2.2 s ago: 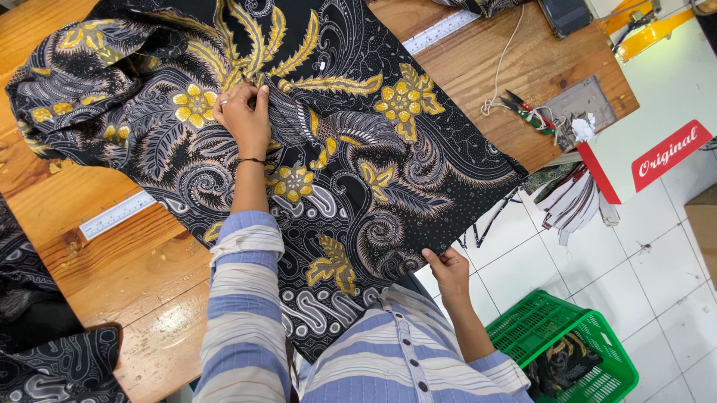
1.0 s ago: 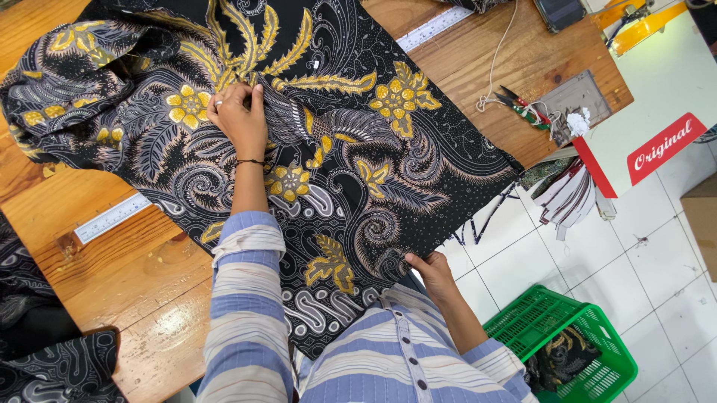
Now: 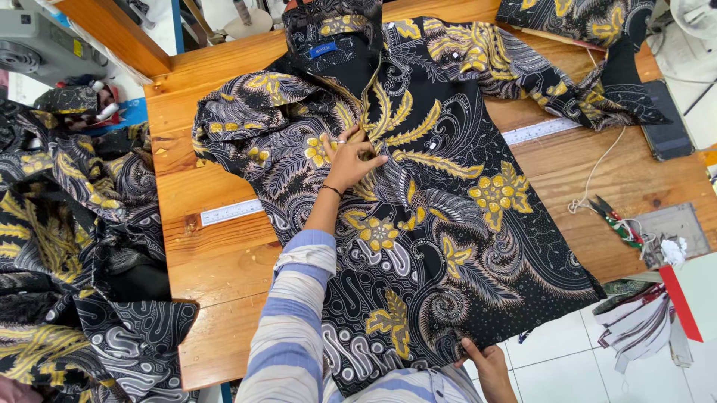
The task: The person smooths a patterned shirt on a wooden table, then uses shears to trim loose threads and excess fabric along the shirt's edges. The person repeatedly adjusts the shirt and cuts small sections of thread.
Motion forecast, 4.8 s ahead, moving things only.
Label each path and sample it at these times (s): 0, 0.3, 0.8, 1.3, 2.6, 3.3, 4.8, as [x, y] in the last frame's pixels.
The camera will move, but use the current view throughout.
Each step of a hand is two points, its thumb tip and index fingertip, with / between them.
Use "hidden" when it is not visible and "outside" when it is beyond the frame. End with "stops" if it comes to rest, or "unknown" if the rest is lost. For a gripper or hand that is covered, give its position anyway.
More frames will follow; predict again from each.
black and gold batik shirt: [392, 193] [395, 193] [393, 191] [391, 188] [388, 187] [389, 188] [395, 212]
left hand: [387, 161]/[374, 160] [387, 162]/[375, 164] [390, 160]/[377, 160] [385, 162]/[371, 162] [382, 157]/[370, 160] [392, 171]/[377, 169] [419, 226]/[408, 196]
right hand: [464, 340]/[457, 350] [465, 340]/[459, 351] [463, 336]/[459, 354] [464, 334]/[457, 345] [463, 330]/[457, 345] [461, 329]/[454, 341] [428, 329]/[426, 321]

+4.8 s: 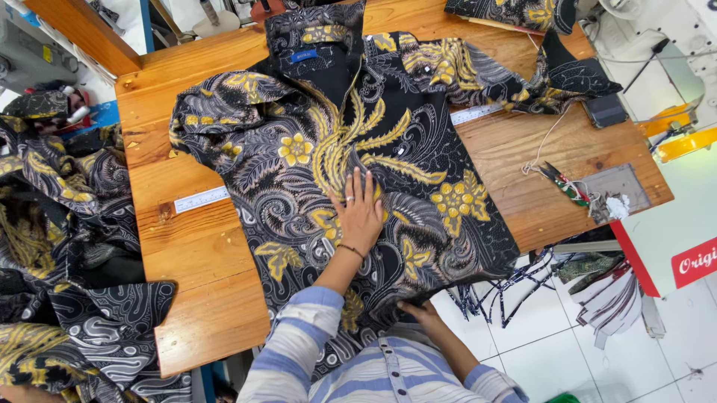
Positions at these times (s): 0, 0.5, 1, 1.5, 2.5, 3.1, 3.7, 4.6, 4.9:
black and gold batik shirt: [358, 193] [360, 217] [356, 201] [355, 188] [356, 194] [340, 173] [334, 144] [343, 163] [335, 129]
left hand: [379, 201]/[366, 173] [379, 238]/[366, 209] [384, 231]/[372, 201] [382, 230]/[372, 202] [387, 222]/[370, 193] [286, 128]/[283, 112] [352, 81]/[363, 75] [300, 54]/[327, 55] [248, 43]/[263, 21]
right hand: [399, 304]/[398, 300] [484, 173]/[478, 166] [454, 114]/[468, 111] [474, 61]/[473, 45] [399, 221]/[394, 193] [377, 145]/[366, 120] [345, 17]/outside [377, 27]/[391, 34] [390, 36]/[382, 19]

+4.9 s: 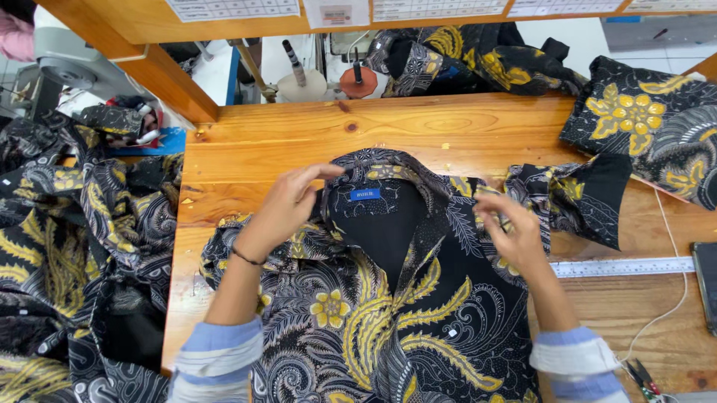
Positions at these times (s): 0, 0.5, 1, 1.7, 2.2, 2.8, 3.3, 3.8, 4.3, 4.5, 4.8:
black and gold batik shirt: [387, 319] [371, 319] [372, 316] [372, 318] [376, 317] [380, 325] [378, 327] [373, 329] [372, 332] stops
left hand: [318, 192]/[341, 172] [354, 199]/[352, 187] [352, 192]/[352, 172] [348, 239]/[352, 216] [351, 236]/[354, 215] [371, 284]/[370, 285] [373, 266]/[370, 267] [381, 325]/[363, 287] [362, 311]/[356, 285] [396, 299]/[384, 265] [392, 279]/[380, 246]
right hand: [483, 214]/[479, 195] [378, 225]/[382, 215] [377, 215]/[369, 206] [371, 213]/[369, 208] [374, 211]/[370, 209] [377, 216]/[369, 212] [374, 216]/[369, 213] [368, 214]/[366, 212] [368, 212]/[363, 208] [360, 230]/[358, 214] [400, 342]/[411, 297]

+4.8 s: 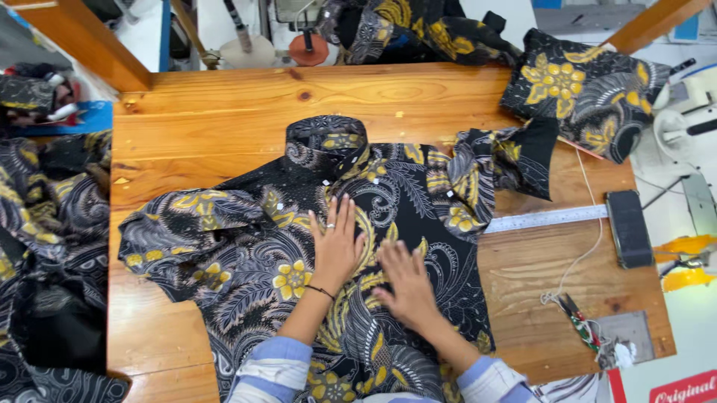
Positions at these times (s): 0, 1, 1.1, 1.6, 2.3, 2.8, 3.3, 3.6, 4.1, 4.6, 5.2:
black and gold batik shirt: [347, 285] [361, 290] [360, 285] [352, 270] [345, 281] [345, 291] [360, 295] [342, 288] [347, 261] stops
red and green thread snips: [579, 322] [579, 322] [579, 322] [579, 322] [579, 322] [579, 322] [579, 322] [562, 271] [507, 227] [426, 259] [423, 264]
left hand: [362, 232]/[349, 200] [268, 309]/[226, 291] [269, 295]/[224, 278] [254, 275]/[206, 256] [255, 284]/[210, 264] [255, 294]/[214, 272] [286, 328]/[264, 304] [400, 304]/[397, 270] [417, 266]/[405, 255] [418, 263]/[412, 256] [420, 267]/[416, 257]
right hand: [373, 289]/[381, 246] [430, 257]/[465, 229] [431, 254]/[466, 226] [421, 236]/[454, 210] [417, 239]/[447, 217] [417, 260]/[449, 238] [525, 298]/[525, 291] [562, 281]/[574, 278] [522, 215]/[514, 211] [430, 247]/[435, 236] [430, 252]/[438, 246]

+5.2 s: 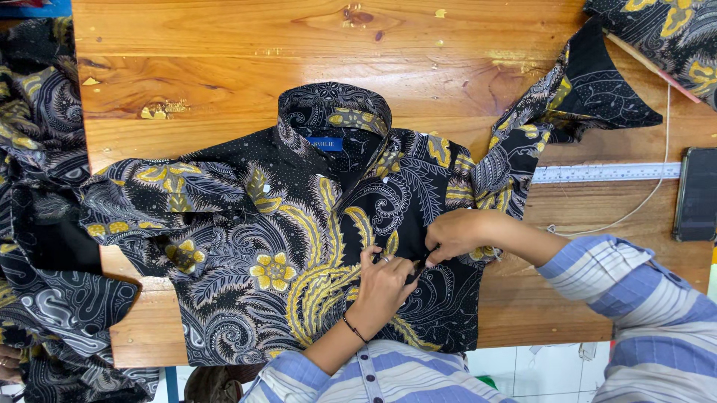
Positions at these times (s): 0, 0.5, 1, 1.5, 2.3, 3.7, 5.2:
black and gold batik shirt: [330, 266] [331, 262] [327, 259] [322, 258] [324, 269] [316, 251] [323, 221]
red and green thread snips: [423, 261] [426, 255] [449, 245] [377, 259] [416, 255] [559, 305] [559, 305]
left hand: [415, 282]/[412, 273] [410, 283]/[409, 274] [383, 277]/[379, 270] [363, 266]/[351, 255] [359, 276]/[356, 260] [336, 199]/[319, 158] [267, 123]/[253, 120]
right hand: [429, 267]/[442, 257] [429, 254]/[452, 258] [444, 261]/[451, 251] [376, 279]/[390, 277] [409, 286]/[420, 282] [349, 362]/[363, 327] [460, 366]/[461, 370]

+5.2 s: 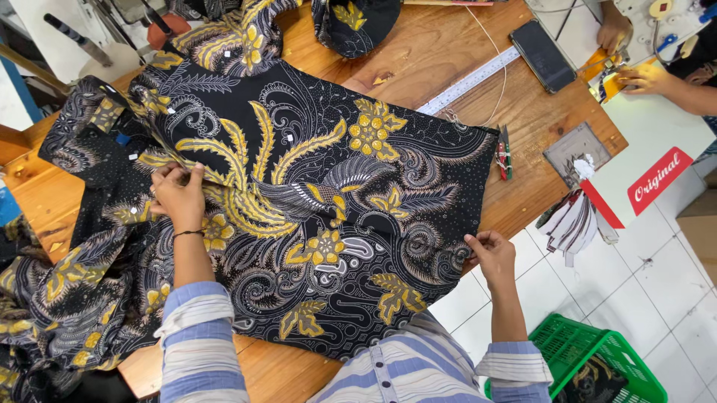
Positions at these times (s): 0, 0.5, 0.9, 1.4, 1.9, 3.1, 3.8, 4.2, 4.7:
left hand: [203, 167]/[193, 174] [206, 162]/[197, 171] [172, 163]/[169, 143] [166, 161]/[166, 150] [178, 143]/[178, 150] [177, 157]/[165, 164] [180, 148]/[178, 157] [181, 158]/[173, 167] [180, 159]/[173, 167]
right hand: [467, 237]/[472, 241] [468, 235]/[473, 241] [455, 236]/[472, 236] [356, 232]/[351, 203] [358, 211]/[328, 189] [352, 218]/[319, 205] stops

